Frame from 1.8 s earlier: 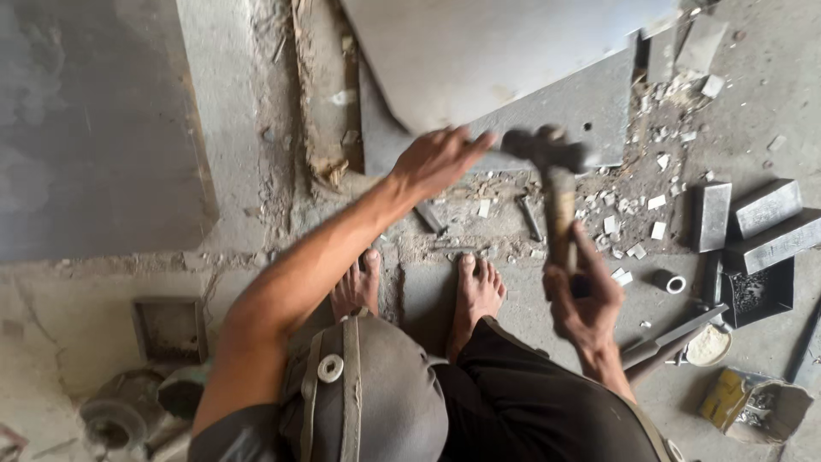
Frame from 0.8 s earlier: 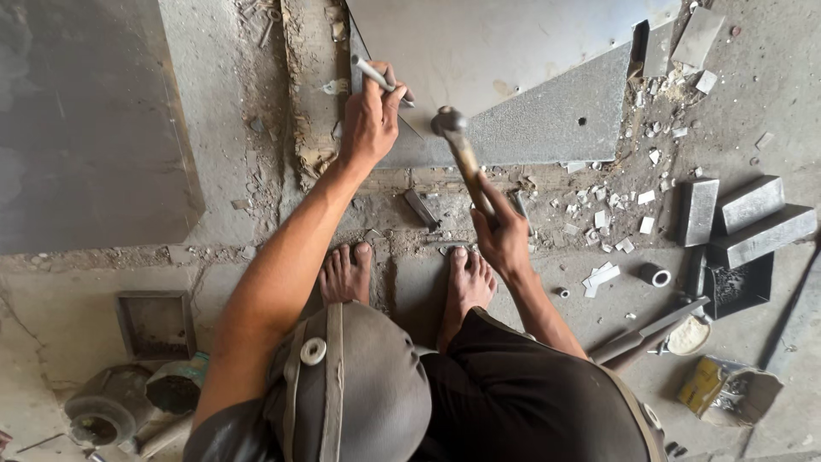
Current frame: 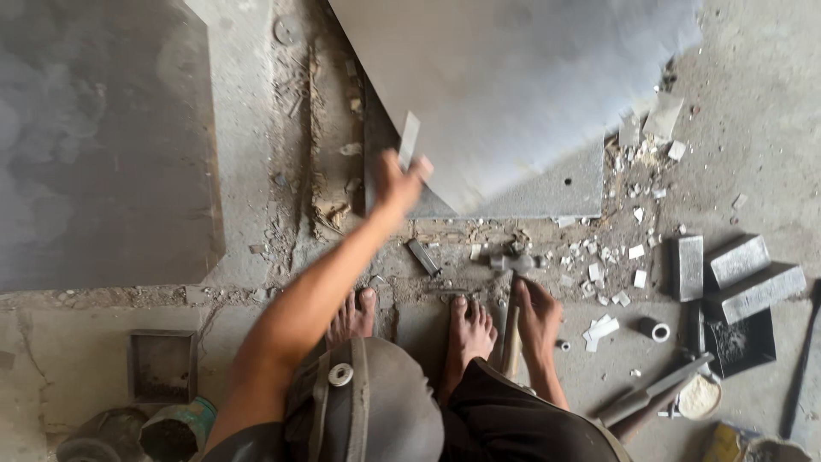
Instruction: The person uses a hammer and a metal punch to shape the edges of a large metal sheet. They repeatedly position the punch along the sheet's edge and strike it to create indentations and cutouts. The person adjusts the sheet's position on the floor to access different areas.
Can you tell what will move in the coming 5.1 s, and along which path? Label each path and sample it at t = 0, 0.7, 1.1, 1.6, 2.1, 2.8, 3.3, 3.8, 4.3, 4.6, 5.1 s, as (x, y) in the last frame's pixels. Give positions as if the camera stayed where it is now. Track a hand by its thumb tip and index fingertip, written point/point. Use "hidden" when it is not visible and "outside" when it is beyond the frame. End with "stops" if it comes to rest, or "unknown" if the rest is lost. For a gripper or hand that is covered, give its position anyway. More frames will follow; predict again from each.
ball-peen hammer with wooden handle: (513, 302) (515, 288) (515, 288) (515, 288) (520, 250) (610, 248) (704, 260) (565, 199) (496, 172) (487, 171) (530, 257)
slim metal punch: (408, 144) (377, 150) (335, 182) (310, 177) (375, 137) (452, 151) (456, 158) (413, 175) (410, 120) (409, 120) (244, 184)
large shiny metal sheet with clipped corners: (507, 77) (463, 61) (286, 81) (276, 80) (276, 82) (280, 88) (280, 88) (280, 88) (275, 95) stops
left hand: (429, 163)/(412, 166) (405, 154)/(401, 172) (352, 159)/(349, 172) (321, 151)/(323, 165) (374, 133)/(358, 117) (444, 152)/(448, 147) (451, 155)/(444, 164) (424, 165)/(433, 159) (421, 121)/(422, 110) (420, 125)/(417, 115) (271, 183)/(266, 178)
right hand: (521, 284)/(519, 274) (536, 238)/(531, 237) (501, 140)/(502, 140) (466, 143)/(471, 138) (515, 255)/(520, 247) (569, 323)/(586, 298) (593, 312)/(590, 278) (545, 288)/(561, 258) (497, 249)/(511, 224) (492, 239)/(506, 214) (526, 311)/(521, 309)

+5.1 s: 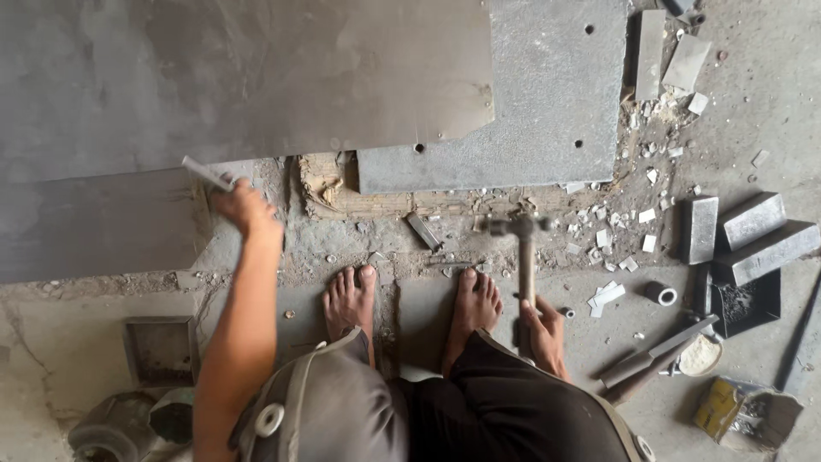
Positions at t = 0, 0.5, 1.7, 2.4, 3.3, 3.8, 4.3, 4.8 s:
ball-peen hammer with wooden handle: (526, 263) (522, 298) (522, 298) (714, 336) (554, 244) (470, 186) (487, 192) (511, 260)
slim metal punch: (218, 180) (192, 186) (359, 124) (448, 141) (421, 168) (396, 102) (351, 104) (176, 215)
large shiny metal sheet with clipped corners: (244, 77) (228, 75) (295, 81) (304, 97) (304, 97) (304, 97) (304, 97) (288, 86)
left hand: (247, 177)/(241, 172) (203, 160)/(205, 174) (368, 121)/(348, 103) (437, 139)/(443, 138) (431, 161)/(435, 163) (407, 109)/(405, 96) (375, 121)/(359, 103) (184, 192)/(194, 208)
right hand: (524, 299)/(519, 295) (468, 118)/(462, 129) (533, 234)/(544, 227) (580, 319)/(598, 277) (540, 305)/(566, 262) (486, 237)/(502, 206) (490, 242)/(501, 221) (501, 211)/(495, 206)

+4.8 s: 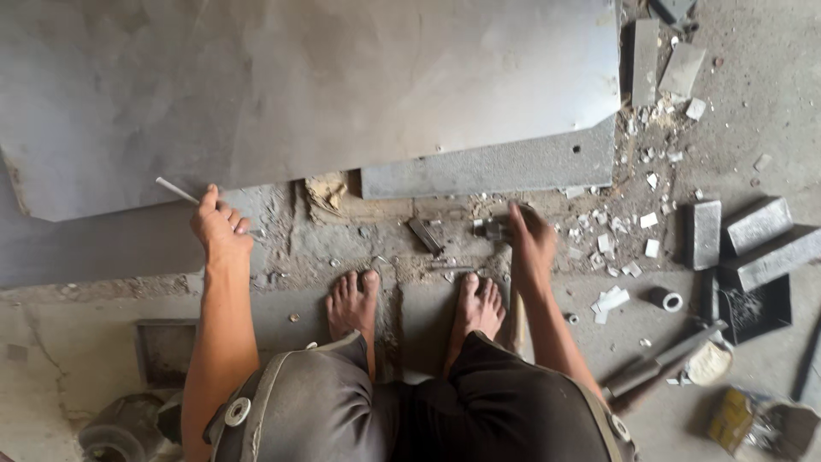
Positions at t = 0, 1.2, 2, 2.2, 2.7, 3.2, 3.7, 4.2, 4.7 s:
ball-peen hammer with wooden handle: (516, 282) (516, 282) (516, 282) (516, 282) (516, 282) (516, 282) (516, 282) (529, 257) (524, 271)
slim metal punch: (203, 205) (320, 160) (338, 165) (400, 186) (429, 176) (438, 162) (423, 138) (339, 134) (373, 132)
large shiny metal sheet with clipped corners: (308, 87) (423, 69) (409, 42) (408, 46) (414, 29) (414, 29) (414, 29) (426, 73) (437, 84)
left hand: (212, 185)/(219, 200) (338, 144)/(339, 160) (356, 167)/(345, 184) (395, 187)/(382, 191) (423, 163)/(408, 166) (434, 148)/(422, 149) (421, 146)/(406, 159) (338, 129)/(334, 120) (374, 129)/(361, 115)
right hand: (514, 214)/(510, 210) (593, 141)/(587, 149) (516, 286)/(537, 269) (509, 292)/(534, 274) (498, 295)/(530, 271) (495, 275)/(521, 259) (511, 277)/(542, 260) (515, 288)/(532, 274) (519, 305)/(521, 279)

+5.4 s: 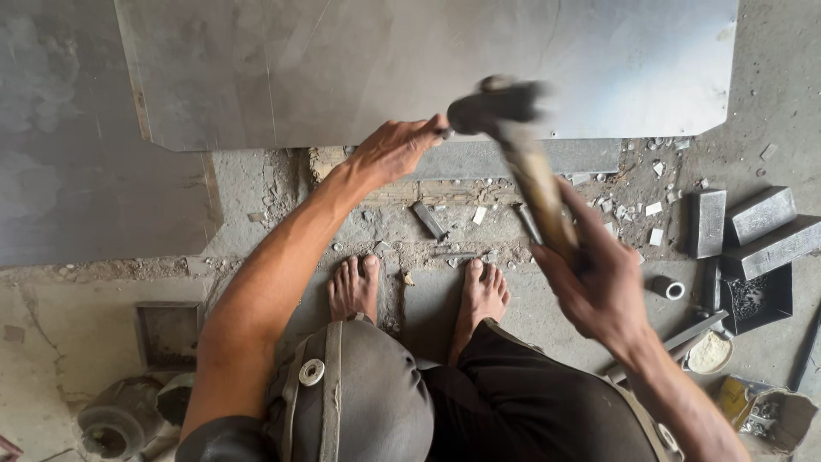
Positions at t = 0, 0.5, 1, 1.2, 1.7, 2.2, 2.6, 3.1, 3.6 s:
ball-peen hammer with wooden handle: (529, 160) (503, 171) (534, 196) (511, 171) (552, 183) (497, 196) (467, 175) (479, 177) (503, 214)
slim metal punch: (444, 131) (433, 120) (445, 124) (444, 123) (374, 140) (306, 156) (323, 156) (316, 151) (251, 173)
large shiny metal sheet with clipped corners: (427, 69) (427, 69) (427, 69) (427, 69) (427, 69) (425, 73) (427, 73) (428, 64) (449, 59)
left hand: (432, 131)/(437, 133) (422, 122)/(437, 109) (431, 128)/(446, 120) (424, 120)/(440, 109) (486, 125)/(493, 114) (338, 152)/(327, 168) (360, 156)/(350, 167) (346, 159)/(340, 172) (283, 161)/(275, 172)
right hand: (536, 244)/(561, 181) (520, 240)/(536, 180) (533, 259)/(561, 205) (517, 246)/(542, 186) (542, 252)/(578, 204) (501, 254)/(524, 210) (484, 223)/(495, 186) (491, 227)/(502, 193) (502, 255)/(522, 222)

